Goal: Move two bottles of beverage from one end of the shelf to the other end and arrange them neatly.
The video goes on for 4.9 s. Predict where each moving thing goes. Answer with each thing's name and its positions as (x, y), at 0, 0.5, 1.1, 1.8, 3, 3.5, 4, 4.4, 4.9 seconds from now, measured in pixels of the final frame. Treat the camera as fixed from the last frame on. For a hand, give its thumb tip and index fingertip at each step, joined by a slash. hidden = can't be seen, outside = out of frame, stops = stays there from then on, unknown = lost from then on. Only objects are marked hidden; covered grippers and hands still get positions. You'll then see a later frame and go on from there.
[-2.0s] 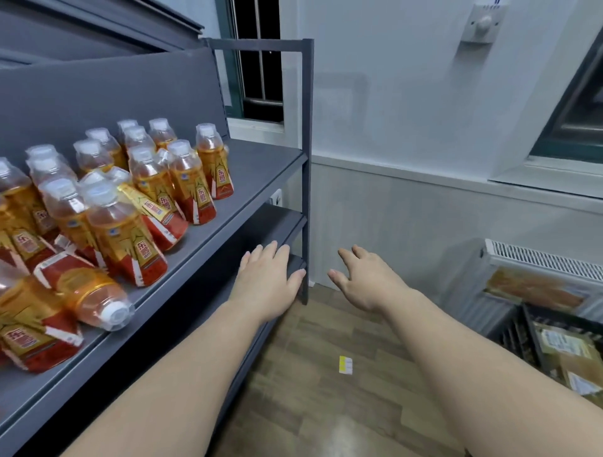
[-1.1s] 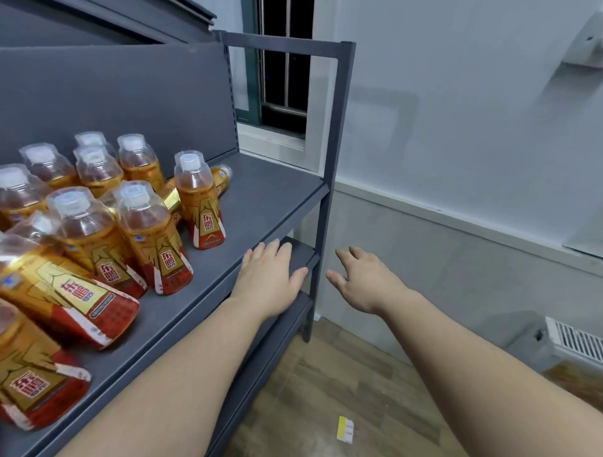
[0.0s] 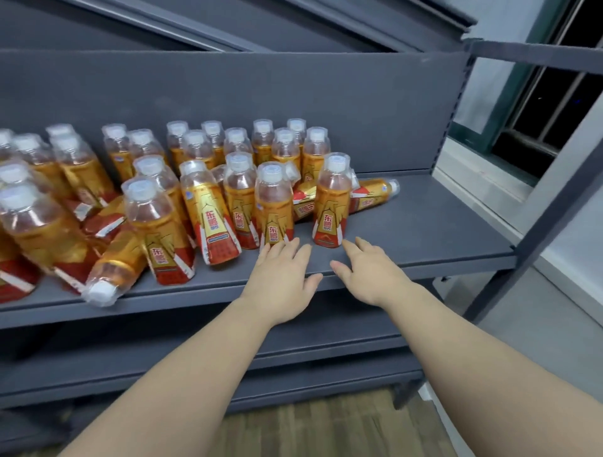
orange drink bottle with white cap: (274, 207) (274, 207) (275, 209) (279, 210) (217, 264) outside outside outside outside
orange drink bottle with white cap: (332, 201) (332, 201) (333, 200) (334, 204) (277, 247) (97, 325) outside outside outside
left hand: (319, 271)/(307, 240) (291, 264)/(280, 240) (291, 224)/(255, 214) (298, 224)/(265, 217) (241, 275)/(198, 269) (41, 365)/outside outside outside outside
right hand: (332, 261)/(344, 236) (321, 256)/(336, 233) (319, 219)/(347, 196) (316, 217)/(340, 198) (260, 269)/(281, 231) (72, 362)/(113, 298) outside outside outside

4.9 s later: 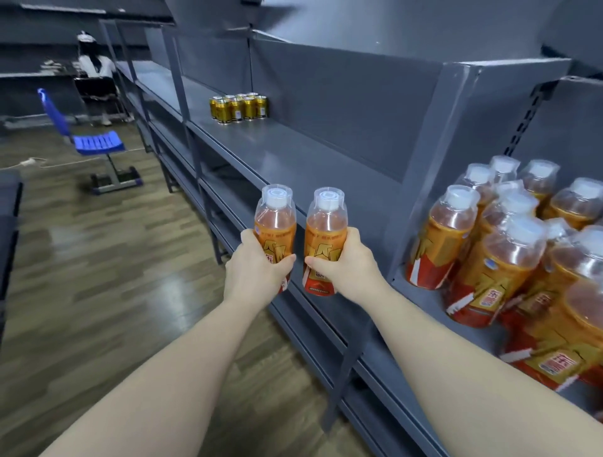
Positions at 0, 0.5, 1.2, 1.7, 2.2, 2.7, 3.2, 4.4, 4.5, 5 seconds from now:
orange drink bottle with white cap: (275, 236) (281, 181) (327, 162) (354, 157) (361, 159) (370, 159) (395, 158) (413, 157) stops
orange drink bottle with white cap: (324, 241) (321, 188) (367, 175) (386, 171) (388, 175) (398, 175) (425, 172) (443, 172) stops
left hand: (293, 251)/(262, 241) (294, 198)/(273, 184) (336, 178)/(320, 164) (361, 172)/(347, 160) (367, 174)/(355, 164) (375, 174)/(364, 163) (399, 174)/(387, 161) (416, 176)/(402, 162) (413, 178)/(403, 159) (414, 180)/(404, 162)
right hand: (306, 256)/(332, 232) (306, 197)/(335, 186) (353, 180)/(387, 175) (372, 177)/(409, 172) (375, 182)/(413, 177) (383, 185)/(414, 182) (407, 184)/(439, 180) (423, 185)/(456, 180) (423, 185)/(452, 184) (427, 187)/(450, 185)

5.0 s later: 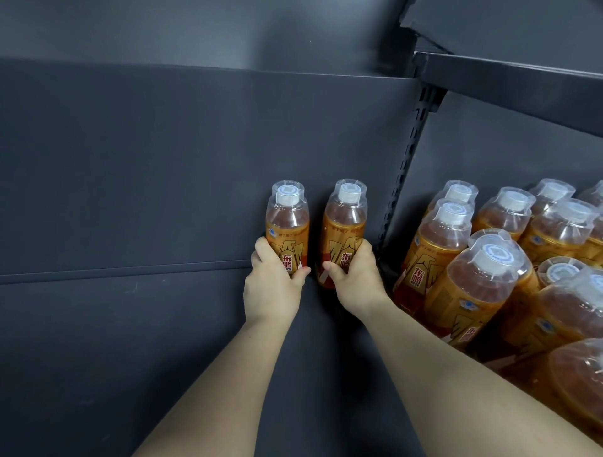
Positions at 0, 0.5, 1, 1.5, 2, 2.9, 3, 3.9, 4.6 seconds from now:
left hand: (307, 264)/(264, 241) (307, 265)/(264, 243) (308, 263)/(268, 248) (314, 267)/(267, 246) (285, 301)/(244, 272) outside outside outside outside
right hand: (326, 260)/(346, 241) (326, 263)/(347, 242) (325, 264)/(346, 242) (322, 266)/(351, 241) (322, 293)/(346, 269) outside outside outside outside

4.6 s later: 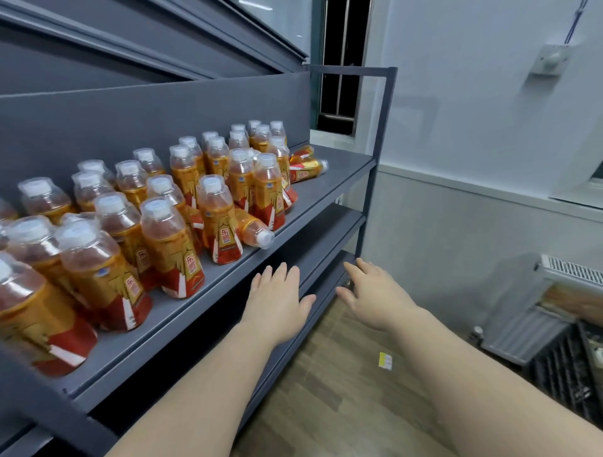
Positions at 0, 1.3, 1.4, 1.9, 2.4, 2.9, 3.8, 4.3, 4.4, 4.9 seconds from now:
orange drink bottle with white cap: (306, 171) (306, 171) (306, 171) (306, 171) (306, 171) (304, 168) (314, 145) stops
left hand: (311, 291)/(294, 264) (361, 188)/(346, 177) (354, 183)/(339, 172) (334, 170)/(320, 162) (330, 168)/(318, 152) (314, 172)/(309, 155) (317, 137)/(299, 135) (320, 145)/(297, 136) stops
right hand: (338, 285)/(345, 259) (377, 186)/(378, 176) (368, 181)/(369, 171) (344, 170)/(342, 161) (345, 157)/(339, 150) (334, 158)/(329, 151) (322, 159)/(317, 152) (310, 155)/(306, 147) (307, 156)/(302, 143) (303, 168)/(291, 152)

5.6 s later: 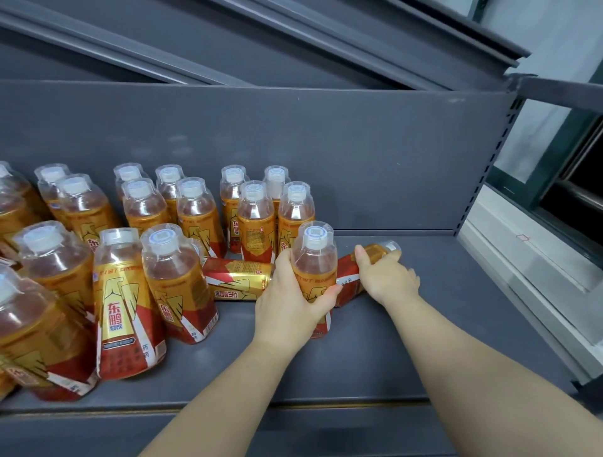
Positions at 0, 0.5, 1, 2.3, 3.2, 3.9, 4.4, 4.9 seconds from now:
orange drink bottle with white cap: (314, 277) (314, 277) (313, 279) (314, 277) (305, 286) (95, 438) outside outside
orange drink bottle with white cap: (363, 269) (358, 264) (370, 252) (367, 273) (367, 281) (204, 392) outside outside
left hand: (340, 284)/(298, 244) (341, 284)/(297, 245) (341, 286)/(298, 247) (341, 303)/(296, 251) (335, 300)/(291, 261) outside/(62, 397) outside unknown
right hand: (361, 246)/(400, 252) (355, 248)/(383, 247) (347, 245)/(390, 229) (344, 290)/(378, 260) (346, 297)/(378, 265) (158, 435)/(223, 355) outside outside

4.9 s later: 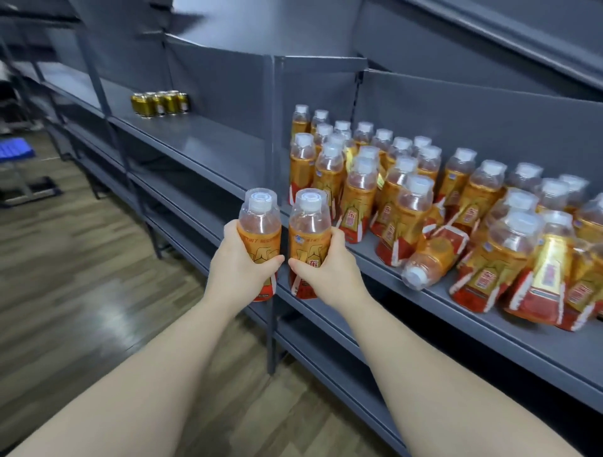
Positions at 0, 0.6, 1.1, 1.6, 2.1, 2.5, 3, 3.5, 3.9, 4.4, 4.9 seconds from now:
orange drink bottle with white cap: (259, 243) (226, 198) (189, 170) (209, 141) (245, 132) (263, 136) (272, 140) (282, 140) (291, 139) stops
orange drink bottle with white cap: (309, 243) (263, 200) (226, 170) (244, 145) (276, 139) (286, 142) (291, 147) (302, 147) (310, 147) stops
left hand: (284, 253)/(248, 222) (246, 207)/(219, 186) (203, 177)/(183, 157) (222, 147)/(205, 130) (252, 138)/(244, 123) (267, 142)/(264, 127) (270, 153)/(269, 139) (281, 152)/(278, 141) (290, 151)/(287, 140) stops
right hand: (290, 259)/(316, 227) (248, 210)/(271, 188) (209, 176)/(235, 164) (231, 147)/(256, 139) (264, 138)/(287, 136) (275, 142)/(298, 137) (276, 152)/(301, 146) (288, 154)/(310, 148) (296, 154)/(318, 147) stops

